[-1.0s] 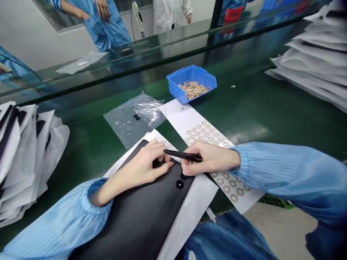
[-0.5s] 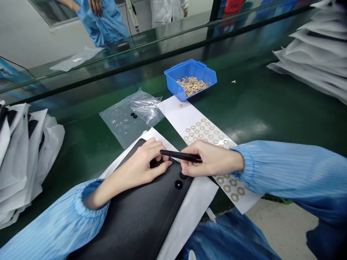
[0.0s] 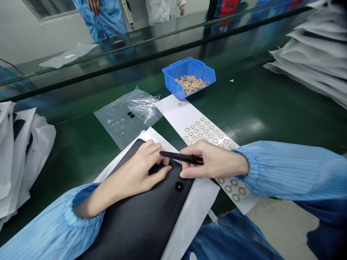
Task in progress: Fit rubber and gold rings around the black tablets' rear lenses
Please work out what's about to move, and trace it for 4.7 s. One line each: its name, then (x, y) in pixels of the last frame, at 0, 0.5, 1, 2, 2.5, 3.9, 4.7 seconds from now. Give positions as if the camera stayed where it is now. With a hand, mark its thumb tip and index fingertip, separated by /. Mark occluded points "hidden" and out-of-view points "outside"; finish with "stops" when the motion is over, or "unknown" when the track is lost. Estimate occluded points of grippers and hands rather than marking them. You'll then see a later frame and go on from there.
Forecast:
black tweezers: (182, 157) (218, 151) (221, 161) (216, 156) (215, 156) (139, 103) (162, 142)
black tablet on white sleeve: (136, 211) (138, 203) (137, 202) (137, 204) (136, 205) (122, 226) (121, 217)
black rubber ring: (183, 178) (184, 175) (184, 175) (184, 175) (183, 175) (180, 181) (190, 190)
left hand: (169, 166)/(167, 169) (166, 180)/(185, 180) (168, 188)/(186, 184) (168, 186)/(185, 184) (168, 185)/(186, 183) (160, 175)/(169, 171) (136, 160)/(122, 157)
right hand: (182, 172)/(189, 174) (195, 163)/(195, 163) (191, 166)/(194, 172) (189, 166)/(194, 171) (188, 167)/(190, 171) (131, 122)/(140, 124) (144, 164)/(148, 152)

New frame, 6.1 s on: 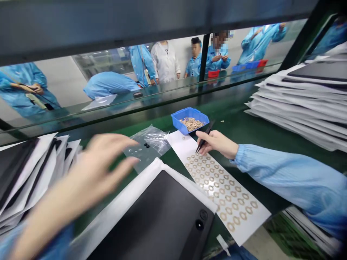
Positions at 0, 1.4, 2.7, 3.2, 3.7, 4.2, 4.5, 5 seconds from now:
black tweezers: (205, 136) (205, 150) (203, 178) (203, 177) (205, 178) (211, 182) (211, 182) (212, 185)
black tablet on white sleeve: (157, 227) (167, 216) (155, 234) (156, 233) (156, 232) (160, 217) (163, 207) (158, 218)
right hand: (192, 131)/(198, 144) (198, 151)/(199, 155) (194, 186)/(200, 188) (195, 187)/(199, 189) (197, 190)/(202, 193) (202, 193)/(204, 195) stops

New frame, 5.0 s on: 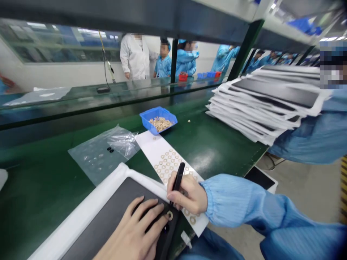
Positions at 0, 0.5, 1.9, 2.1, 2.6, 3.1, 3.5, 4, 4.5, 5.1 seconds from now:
black tweezers: (177, 183) (180, 181) (165, 103) (144, 106) (113, 143) (113, 142) (116, 134) (118, 131) (114, 138) (114, 137)
black tablet on white sleeve: (119, 235) (117, 256) (124, 240) (126, 247) (122, 249) stops
clear plastic bag: (102, 154) (102, 154) (102, 154) (102, 154) (101, 153) (104, 150) (105, 147) (107, 142) (105, 141) (108, 141)
left hand: (156, 225)/(171, 216) (155, 228)/(168, 217) (154, 227)/(167, 219) (135, 190)/(142, 188) (81, 159)/(65, 180) unknown
right hand: (168, 195)/(171, 196) (169, 198)/(169, 199) (161, 101)/(161, 104) (139, 113)/(140, 116) (113, 148)/(118, 143) (115, 144)/(115, 140) (115, 141)/(116, 137) (115, 136)/(117, 135) (114, 142)/(114, 140) (112, 142)/(113, 140)

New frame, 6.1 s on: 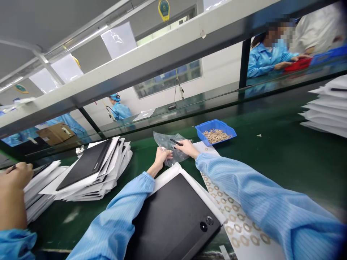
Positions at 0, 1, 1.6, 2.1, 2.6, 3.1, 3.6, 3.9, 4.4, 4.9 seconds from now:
black tweezers: (177, 142) (217, 202) (215, 203) (213, 207) (241, 219) (243, 225) (242, 225) (239, 218) (239, 220) (237, 216)
black tablet on white sleeve: (171, 220) (166, 229) (166, 229) (167, 229) (168, 226) stops
left hand: (167, 146)/(167, 146) (194, 205)/(192, 207) (193, 204)/(192, 206) (194, 204)/(192, 207) (192, 215)/(208, 222) stops
right hand: (174, 146)/(176, 146) (211, 216)/(215, 222) (211, 215)/(216, 221) (212, 216)/(220, 224) (224, 211)/(221, 212) (220, 215)/(219, 217) (219, 215)/(219, 217) (218, 211)/(218, 216) stops

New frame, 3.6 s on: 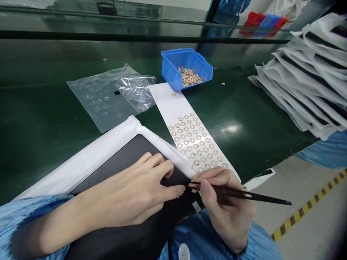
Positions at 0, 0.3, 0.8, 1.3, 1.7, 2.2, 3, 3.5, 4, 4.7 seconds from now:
black tweezers: (239, 194) (234, 186) (235, 189) (230, 183) (231, 183) (233, 186) (233, 184) (232, 182) (229, 179) (231, 178)
right hand: (200, 181)/(206, 188) (200, 178)/(204, 186) (198, 178)/(202, 185) (199, 175)/(202, 183) (197, 177)/(202, 185) (197, 177)/(201, 186) (195, 176)/(200, 187) (197, 177)/(201, 185) (194, 176)/(200, 188) (200, 180)/(199, 181)

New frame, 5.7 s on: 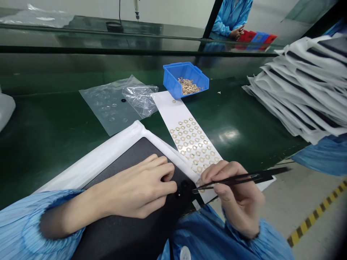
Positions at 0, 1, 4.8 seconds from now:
black tweezers: (241, 178) (157, 93) (212, 83)
black tablet on white sleeve: (133, 208) (127, 202) hidden
left hand: (164, 188)/(173, 195) (135, 149)/(131, 138) unknown
right hand: (216, 183)/(216, 183) (146, 105)/(151, 115) (201, 66)/(190, 89)

